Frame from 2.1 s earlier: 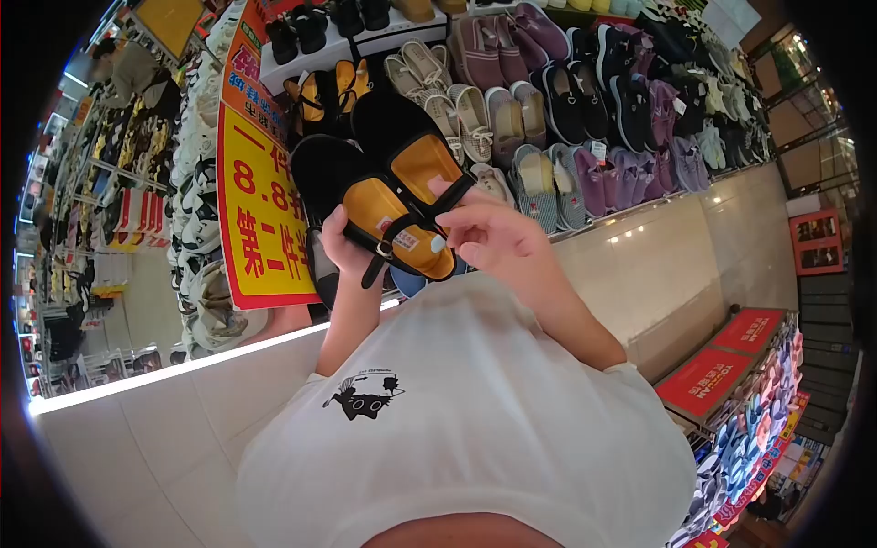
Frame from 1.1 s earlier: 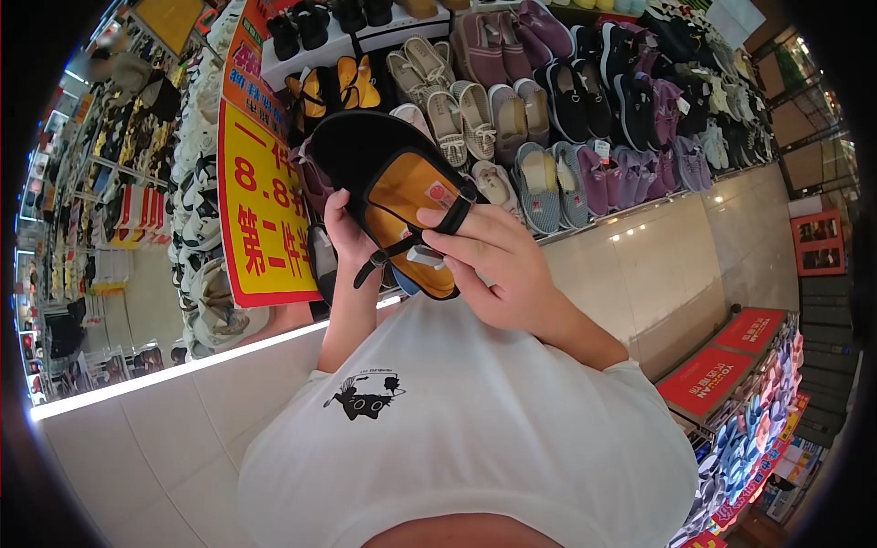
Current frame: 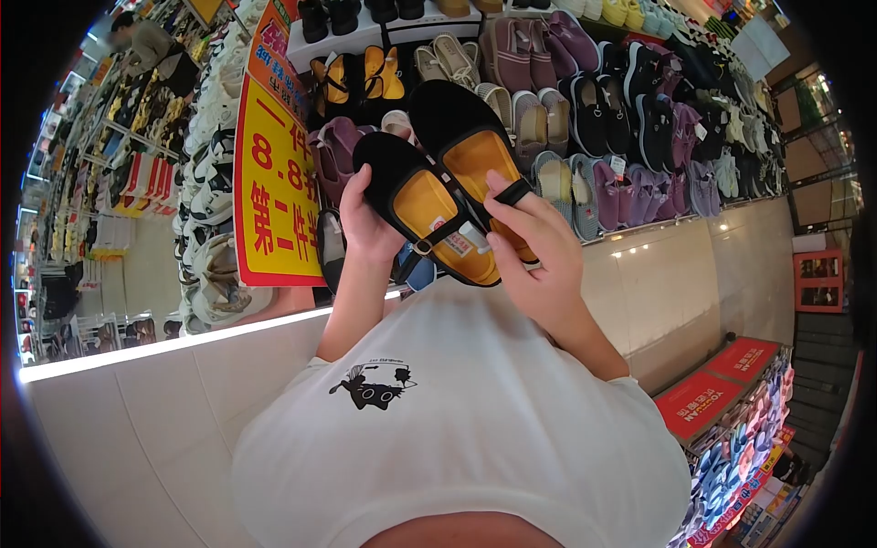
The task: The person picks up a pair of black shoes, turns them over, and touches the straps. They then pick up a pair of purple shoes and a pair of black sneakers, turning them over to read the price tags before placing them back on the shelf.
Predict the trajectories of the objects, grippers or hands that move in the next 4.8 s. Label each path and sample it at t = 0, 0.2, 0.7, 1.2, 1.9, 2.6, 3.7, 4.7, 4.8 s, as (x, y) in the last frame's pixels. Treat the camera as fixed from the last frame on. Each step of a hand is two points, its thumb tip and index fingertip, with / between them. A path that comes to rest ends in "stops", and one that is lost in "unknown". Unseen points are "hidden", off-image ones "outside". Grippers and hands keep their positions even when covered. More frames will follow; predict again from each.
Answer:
pair of black strap shoes with yellow insoles: (447, 185) (443, 183) (448, 180) (447, 182) (459, 199) (455, 201) stops
left hand: (362, 167)/(400, 132) (362, 167)/(403, 131) (375, 175)/(408, 133) (375, 169)/(408, 134) (405, 166)/(430, 160) (422, 210)/(405, 194) (429, 226)/(426, 227) (423, 227)/(424, 216) (422, 225)/(424, 214)
right hand: (498, 237)/(493, 204) (481, 242)/(469, 219) (471, 250)/(467, 224) (480, 232)/(483, 212) (493, 205)/(488, 192) (468, 200)/(468, 207) (441, 226)/(445, 225) stops

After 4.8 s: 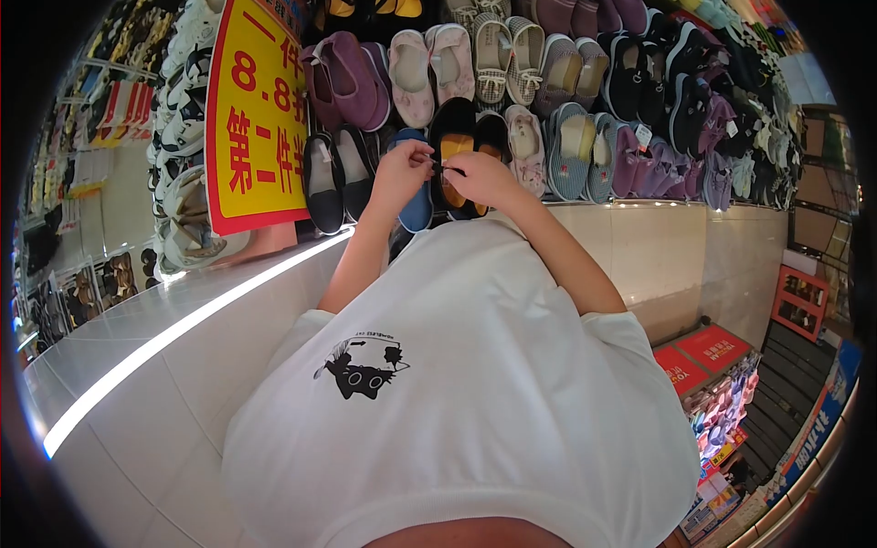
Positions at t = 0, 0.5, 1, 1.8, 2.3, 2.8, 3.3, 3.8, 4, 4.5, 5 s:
left hand: (427, 164)/(430, 151) (435, 164)/(439, 154) (442, 167)/(441, 165) (442, 167)/(441, 166) (440, 164)/(438, 154) (442, 168)/(442, 165) (437, 166)/(438, 160) (433, 165)/(424, 165) (441, 172)/(435, 174) stops

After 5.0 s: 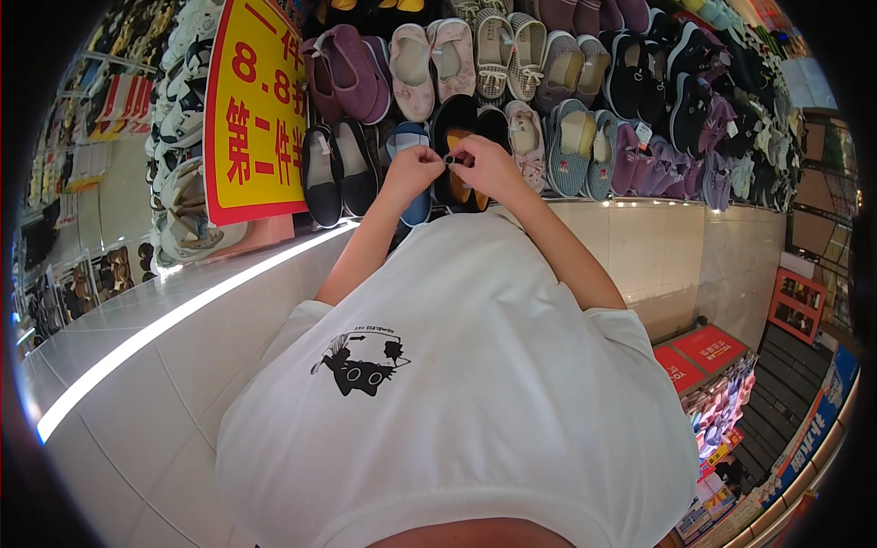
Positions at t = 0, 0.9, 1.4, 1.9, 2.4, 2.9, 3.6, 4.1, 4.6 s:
left hand: (440, 165)/(438, 165) (441, 162)/(444, 150) (440, 157)/(442, 142) (442, 158)/(444, 143) (452, 170)/(437, 133) (451, 167)/(431, 141) (448, 165)/(432, 144) (445, 167)/(425, 142) (414, 139)/(417, 124)
right hand: (453, 168)/(455, 155) (451, 167)/(452, 153) (453, 167)/(453, 145) (455, 164)/(455, 151) (458, 166)/(458, 148) (459, 166)/(462, 149) (466, 165)/(465, 149) (468, 162)/(466, 145) (459, 144)/(463, 132)

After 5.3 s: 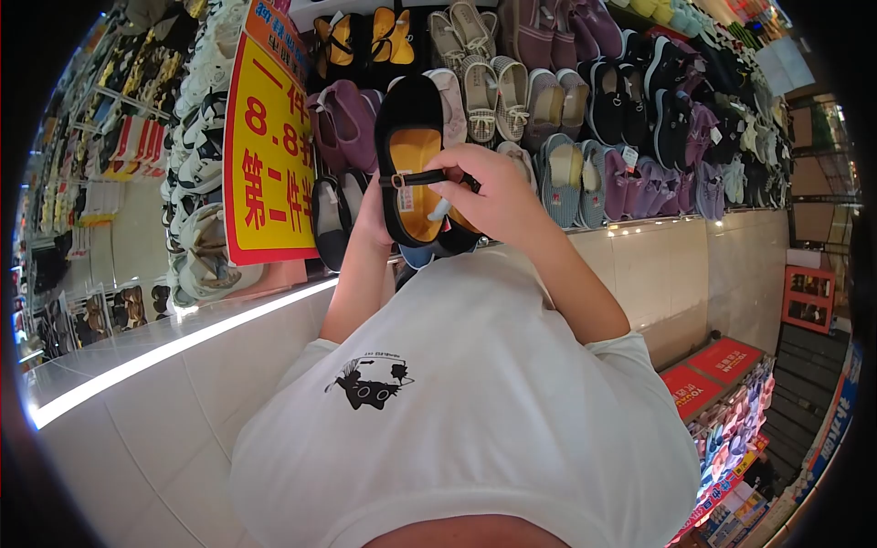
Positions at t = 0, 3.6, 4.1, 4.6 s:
pair of black strap shoes with yellow insoles: (422, 167) (412, 177) (424, 187) (428, 186)
right hand: (440, 187)/(432, 169) (477, 261)/(477, 197) (497, 246)/(470, 185) (513, 231)/(470, 177)

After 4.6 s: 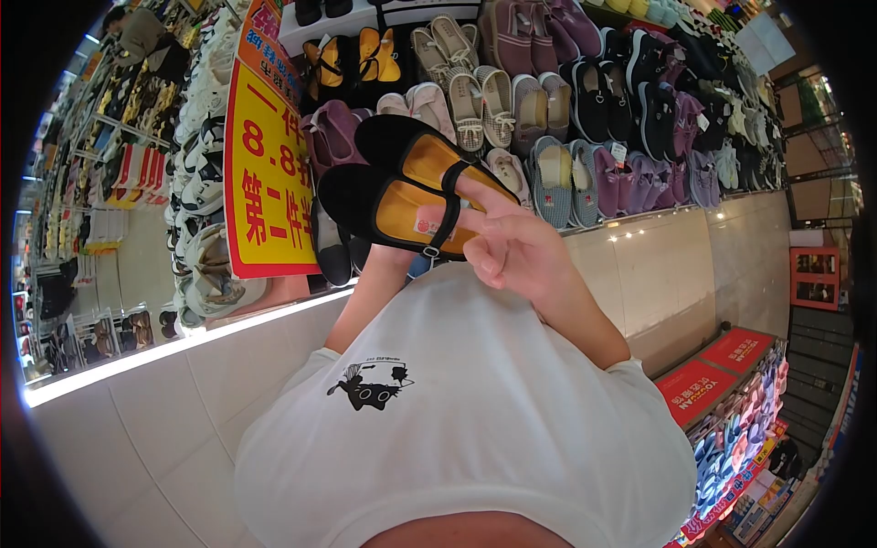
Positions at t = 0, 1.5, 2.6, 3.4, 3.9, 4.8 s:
pair of black strap shoes with yellow insoles: (414, 189) (479, 179) (451, 183) (509, 164) (478, 133) (367, 36)
left hand: (394, 178)/(426, 159) (390, 198)/(459, 179) (388, 165)/(427, 152) (393, 169)/(391, 157) (400, 193)/(393, 179) (369, 205)/(369, 189)
right hand: (492, 221)/(450, 176) (455, 248)/(444, 236) (438, 250)/(435, 246) (516, 160)/(528, 181) (481, 130)/(497, 149) (348, 27)/(369, 32)

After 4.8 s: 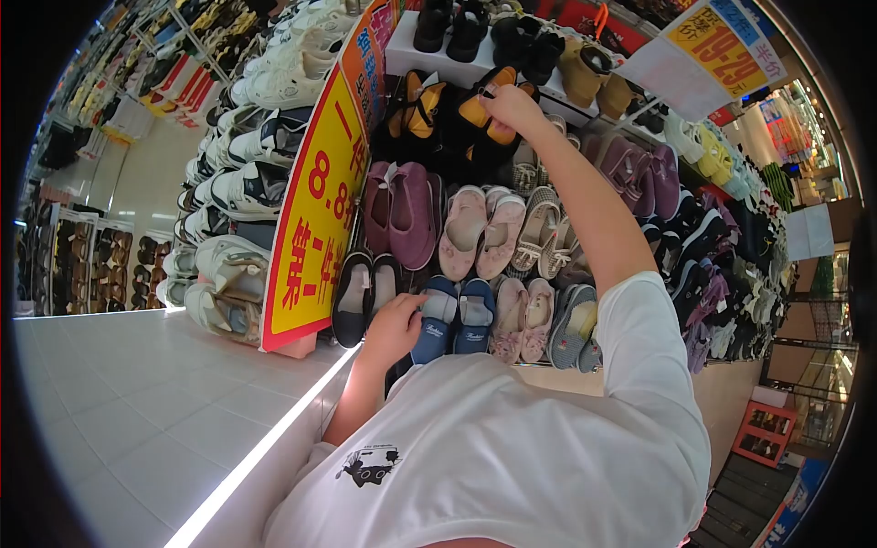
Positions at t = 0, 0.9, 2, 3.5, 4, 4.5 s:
pair of black strap shoes with yellow insoles: (486, 116) (480, 135) stops
pair of purple slip-on shoes with tan soles: (399, 214) (399, 214) (399, 214) (389, 198) (479, 291) (424, 322)
left hand: (418, 316)/(424, 299) (425, 292)/(438, 280) (579, 332)/(607, 343) (375, 192)/(372, 190) (448, 238)/(493, 227) (394, 297)/(432, 272)
right hand: (474, 97)/(490, 112) (503, 207)/(503, 186) (505, 380)/(502, 369) (501, 384)/(502, 374) (516, 379)/(517, 368) (532, 374)/(530, 365)

